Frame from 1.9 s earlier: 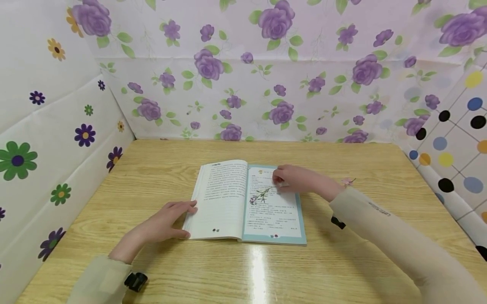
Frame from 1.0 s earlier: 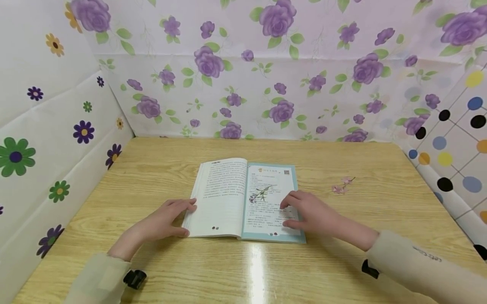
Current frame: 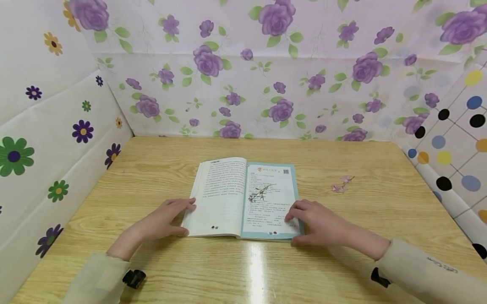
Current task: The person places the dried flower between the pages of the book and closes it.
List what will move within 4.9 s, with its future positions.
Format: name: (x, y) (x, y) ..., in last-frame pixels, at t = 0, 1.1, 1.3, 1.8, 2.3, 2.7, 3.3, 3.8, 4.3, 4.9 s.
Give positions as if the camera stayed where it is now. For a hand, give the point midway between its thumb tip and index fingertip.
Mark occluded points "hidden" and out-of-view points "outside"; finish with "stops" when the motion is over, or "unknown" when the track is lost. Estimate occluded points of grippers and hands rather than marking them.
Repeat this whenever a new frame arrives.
right hand: (285, 230) (290, 194) (289, 191) (281, 178) (266, 166) (253, 164) (235, 159) (215, 160) (198, 171) (202, 180)

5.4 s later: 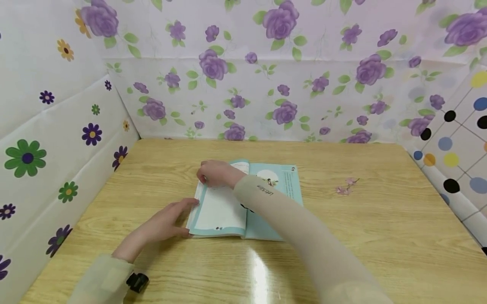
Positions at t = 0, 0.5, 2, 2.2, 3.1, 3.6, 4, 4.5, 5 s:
pink dried flower: (347, 187) (347, 187) (347, 187) (347, 187) (347, 187) (347, 187) (347, 187) (349, 185) (344, 177)
right hand: (205, 183) (206, 180) (234, 151) (252, 142) (331, 140) (349, 159) (352, 174) (354, 178) (354, 178)

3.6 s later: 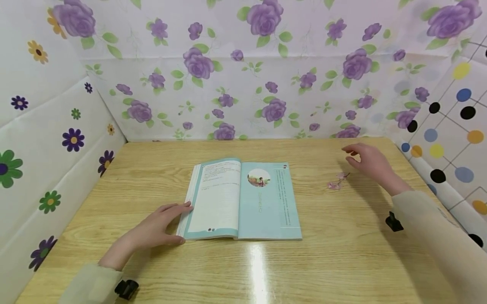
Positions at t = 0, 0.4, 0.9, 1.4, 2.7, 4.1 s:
pink dried flower: (338, 182) (338, 182) (338, 182) (333, 173) (318, 164) (269, 183)
right hand: (339, 155) (342, 169) (345, 173) (344, 173) (328, 168) (281, 178)

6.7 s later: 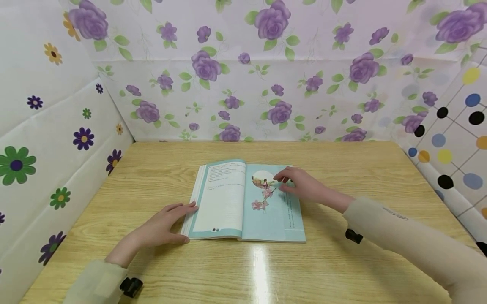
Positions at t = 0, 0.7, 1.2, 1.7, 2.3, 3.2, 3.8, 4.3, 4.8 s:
left hand: (193, 220) (194, 215) (197, 217) (196, 208) (198, 203) (198, 202) (200, 200) (201, 197) (207, 198)
right hand: (273, 183) (289, 192) (295, 213) (296, 218) stops

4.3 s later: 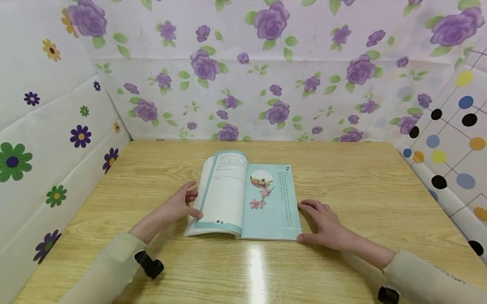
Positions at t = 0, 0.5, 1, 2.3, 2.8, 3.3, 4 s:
left hand: (199, 196) (205, 197) (207, 193) (211, 188) (212, 189) (210, 188) (210, 186)

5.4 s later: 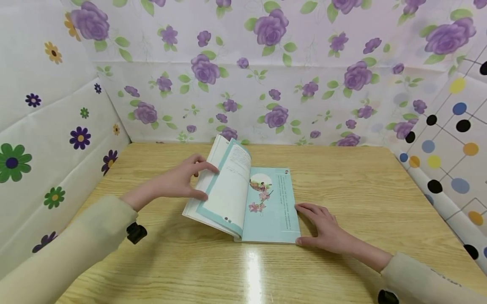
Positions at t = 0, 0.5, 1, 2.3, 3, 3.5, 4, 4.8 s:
book with yellow cover: (245, 195) (251, 194) (262, 197) (266, 199) (266, 201) stops
left hand: (211, 184) (219, 171) (232, 170) (266, 160) (283, 172) (287, 180) (287, 186) (287, 186)

